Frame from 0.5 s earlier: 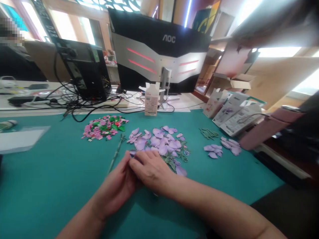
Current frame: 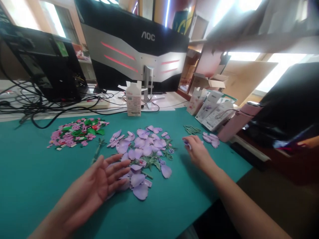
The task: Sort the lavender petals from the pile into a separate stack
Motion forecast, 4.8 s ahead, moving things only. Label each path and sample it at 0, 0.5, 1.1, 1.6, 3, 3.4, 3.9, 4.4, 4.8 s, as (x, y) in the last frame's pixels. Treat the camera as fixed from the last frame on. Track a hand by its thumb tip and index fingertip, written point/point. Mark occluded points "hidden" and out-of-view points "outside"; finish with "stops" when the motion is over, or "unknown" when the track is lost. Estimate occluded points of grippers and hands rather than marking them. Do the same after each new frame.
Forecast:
handful of lavender petals: (187, 144) (203, 151) (196, 149) (192, 142) (195, 148) stops
small lavender petal piece: hidden hidden hidden hidden (153, 146) (156, 140) (163, 134) stops
left hand: (110, 157)/(122, 154) (108, 158)/(121, 156) (111, 159)/(123, 158) (112, 160)/(123, 159) (113, 161)/(118, 163) (113, 162)/(118, 164) (113, 161)/(118, 164) (113, 162)/(118, 164) (107, 160)/(112, 160)
right hand: (187, 146)/(182, 141) (202, 154)/(202, 146) (191, 150)/(196, 138) (188, 143)/(192, 134) (159, 152)/(153, 150) (158, 141)/(156, 143) (163, 137)/(162, 138) (166, 132)/(162, 133) (156, 145)/(147, 143)

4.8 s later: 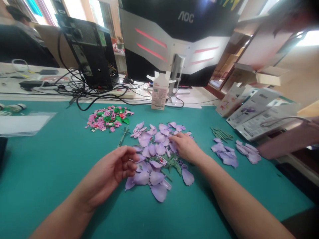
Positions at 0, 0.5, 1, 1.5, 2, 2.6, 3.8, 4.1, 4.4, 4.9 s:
single lavender petal: hidden hidden (172, 129) (175, 131) (227, 141) (224, 144) hidden hidden hidden hidden
left hand: (131, 150)/(135, 152) (130, 150)/(135, 153) (128, 149)/(133, 153) (129, 150)/(133, 154) (132, 151)/(135, 154) (130, 151)/(134, 154) (142, 183)/(141, 180) (144, 183)/(141, 181) (147, 183)/(149, 173) (134, 168)/(137, 164)
right hand: (177, 143)/(168, 139) (186, 135)/(181, 133) (174, 132)/(170, 130) (174, 132)/(175, 133) (226, 142)/(228, 144) (226, 144)/(224, 144) (173, 142)/(172, 143) (177, 142)/(174, 139) (178, 153)/(174, 149) (174, 145)/(169, 143)

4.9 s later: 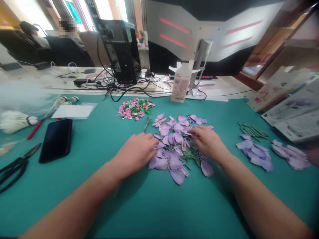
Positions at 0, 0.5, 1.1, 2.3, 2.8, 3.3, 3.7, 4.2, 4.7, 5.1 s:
pile of lavender petals and green leaves: (177, 144) (177, 144) (177, 144) (177, 144) (177, 144) (177, 144) (179, 143) (177, 135) (174, 133) (171, 134)
single lavender petal: hidden hidden (165, 141) (171, 135) (169, 133) (159, 134) hidden hidden hidden hidden
left hand: (156, 151)/(158, 148) (152, 148)/(158, 142) (150, 150)/(155, 145) (154, 149)/(157, 145) (156, 151)/(156, 146) (154, 148)/(155, 145) (167, 162)/(169, 151) (187, 180)/(189, 155) (176, 158)/(178, 142) (186, 167)/(189, 152)
right hand: (193, 135)/(188, 134) (174, 144)/(171, 138) (169, 146)/(166, 140) (177, 137)/(170, 134) (172, 134)/(167, 130) (163, 136)/(158, 131) (205, 134)/(204, 124) (184, 168)/(183, 140) (204, 125)/(199, 120) (205, 126)/(203, 127)

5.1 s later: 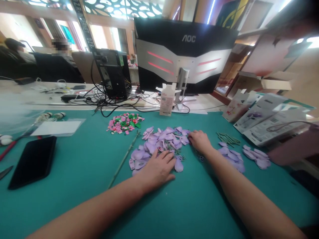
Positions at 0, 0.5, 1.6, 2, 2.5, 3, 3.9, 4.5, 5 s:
left hand: (175, 177)/(177, 162) (181, 184)/(185, 167) (158, 157)/(160, 156) (153, 160)/(156, 159) (155, 172)/(154, 164) (151, 175)/(152, 168) (144, 175)/(143, 168) (150, 173)/(147, 166) (142, 158)/(143, 158)
right hand: (190, 137)/(189, 138) (170, 139)/(167, 140) (176, 139)/(173, 137) (162, 143)/(158, 140) (166, 165)/(163, 159) (159, 158)/(154, 157) (147, 158)/(147, 159) (164, 160)/(165, 161) (152, 153)/(150, 155)

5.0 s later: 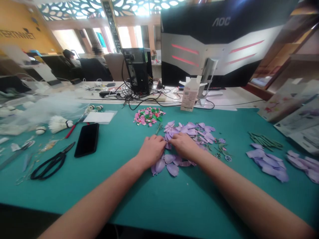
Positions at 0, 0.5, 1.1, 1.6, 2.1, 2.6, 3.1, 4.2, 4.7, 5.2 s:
pile of lavender petals and green leaves: (185, 142) (178, 143) (183, 143) (181, 143) (184, 143) (183, 143) (184, 143) (180, 145) (188, 145) (188, 145)
left hand: (164, 147)/(165, 147) (158, 157)/(159, 152) (159, 170)/(157, 161) (168, 168)/(163, 159) (160, 153)/(159, 151) (160, 152)/(159, 153) (173, 151)/(172, 151) (158, 158)/(156, 160) (160, 151)/(160, 154) (163, 132)/(163, 134)
right hand: (173, 144)/(170, 145) (189, 150)/(184, 149) (171, 157)/(167, 158) (195, 155)/(191, 157) (177, 153)/(170, 152) (171, 152)/(171, 151) (194, 152)/(193, 154) (188, 152)/(185, 152) (182, 149)/(179, 150) (200, 140)/(198, 140)

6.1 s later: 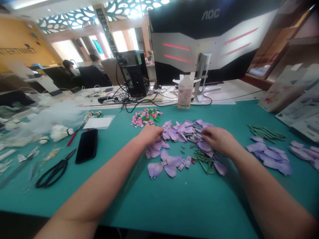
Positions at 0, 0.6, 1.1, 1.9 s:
left hand: (158, 136)/(160, 137) (188, 135)/(189, 136) (182, 140)/(181, 142) (207, 146)/(203, 148)
right hand: (203, 135)/(202, 136) (193, 136)/(191, 136) (215, 133)/(213, 134) (213, 133)/(209, 134)

